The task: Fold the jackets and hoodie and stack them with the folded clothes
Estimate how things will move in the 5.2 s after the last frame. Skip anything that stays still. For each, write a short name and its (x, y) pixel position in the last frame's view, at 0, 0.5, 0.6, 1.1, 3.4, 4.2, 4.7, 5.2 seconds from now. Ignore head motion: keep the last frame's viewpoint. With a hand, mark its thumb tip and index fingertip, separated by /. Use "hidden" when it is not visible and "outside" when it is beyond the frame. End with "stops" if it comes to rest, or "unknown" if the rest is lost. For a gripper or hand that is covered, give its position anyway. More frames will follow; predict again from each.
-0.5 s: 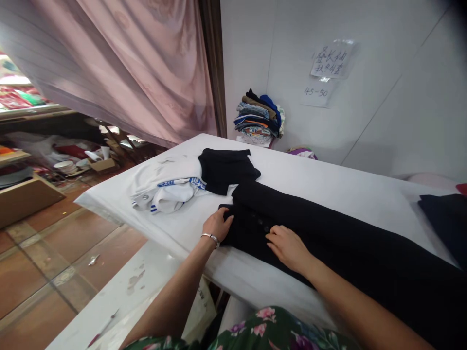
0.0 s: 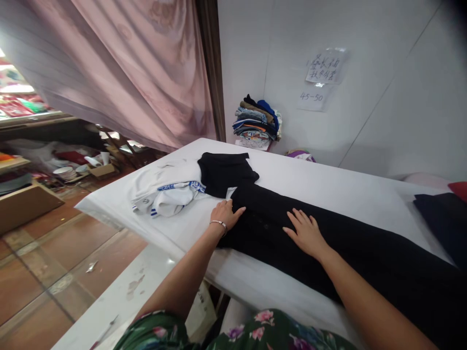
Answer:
black jacket: (336, 247) (336, 253) (336, 254) (347, 256) (443, 297) (386, 275) (382, 273) (389, 273)
left hand: (244, 208)/(233, 204) (249, 198)/(233, 188) (249, 200)/(234, 187) (263, 181)/(255, 158) (446, 291)/(415, 250) (370, 226)/(349, 211) (358, 222)/(339, 210) (357, 225)/(337, 223)
right hand: (286, 226)/(288, 212) (284, 227)/(286, 213) (283, 227)/(286, 213) (297, 237)/(300, 218) outside (413, 241)/(415, 235) (437, 238)/(426, 242) (458, 248)/(444, 247)

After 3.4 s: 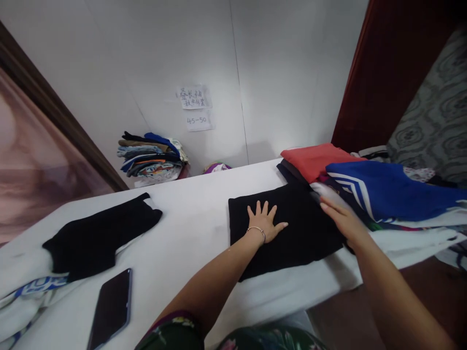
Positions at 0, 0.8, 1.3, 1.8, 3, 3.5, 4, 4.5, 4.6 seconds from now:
black jacket: (286, 228) (274, 233) (274, 233) (273, 231) (270, 228) (251, 236) (247, 238) (250, 242) (245, 241)
left hand: (287, 223)/(275, 206) (250, 207)/(242, 202) (245, 208)/(237, 205) (240, 213)/(237, 217) (244, 216)/(241, 216) (225, 226)/(226, 227) (220, 231)/(222, 233) (220, 234)/(220, 234) (213, 235)/(216, 236)
right hand: (316, 205)/(313, 195) (275, 201)/(279, 195) (284, 191)/(286, 195) (289, 192)/(290, 193) (327, 240)/(324, 238) (302, 236)/(289, 231) (291, 232)/(284, 228) (288, 242)/(282, 238) (287, 235)/(282, 232)

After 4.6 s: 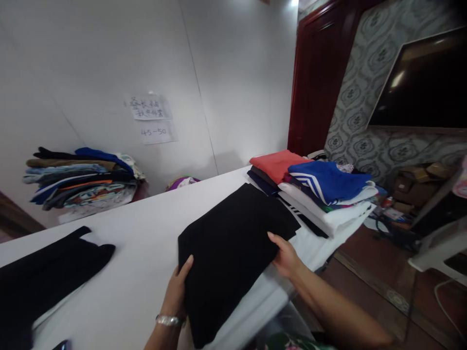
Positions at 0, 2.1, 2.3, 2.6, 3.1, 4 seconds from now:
black jacket: (230, 251) (333, 173) (332, 174) (332, 175) (330, 176) hidden
left hand: (194, 255)/(197, 255) (311, 182)/(297, 178) (296, 206)/(291, 204) (273, 238)/(269, 238) (249, 254)/(248, 254) (195, 273)/(198, 268)
right hand: (268, 234)/(263, 232) (306, 148)/(306, 142) unknown

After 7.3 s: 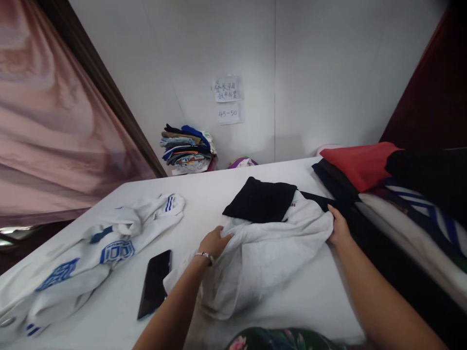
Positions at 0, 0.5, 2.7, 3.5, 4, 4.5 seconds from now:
white hoodie with black sleeves: (263, 248) (270, 250) (256, 238) (250, 247) (246, 247) (244, 227)
left hand: (232, 235)/(224, 230) (246, 225)/(241, 220) (216, 198)/(214, 198) (227, 212)/(227, 207) (221, 213)/(223, 210) (201, 177)/(201, 174)

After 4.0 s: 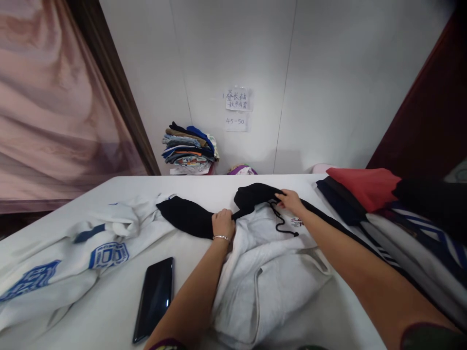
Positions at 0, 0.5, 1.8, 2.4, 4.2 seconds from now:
white hoodie with black sleeves: (266, 258) (262, 239) (268, 249) (280, 263) (278, 259)
left hand: (230, 219)/(232, 216) (215, 179)/(215, 177) (221, 283)/(208, 258) (201, 279)/(201, 281) (227, 209)/(224, 209)

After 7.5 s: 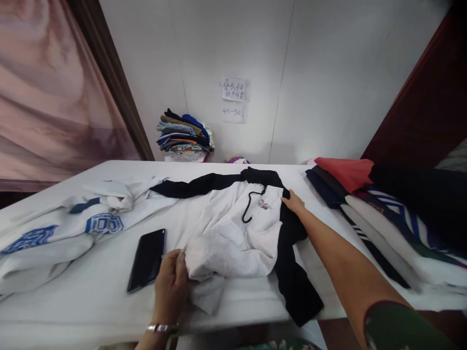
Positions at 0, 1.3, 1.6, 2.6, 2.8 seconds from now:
white hoodie with black sleeves: (241, 228) (260, 236) (268, 239) (256, 245) (257, 243)
left hand: (183, 255)/(184, 254) (205, 277)/(197, 252) (215, 277)/(207, 253) (222, 305)/(217, 273) (212, 301)/(214, 283)
right hand: (282, 197)/(288, 190) (300, 202)/(304, 198) (335, 221)/(335, 215) unknown

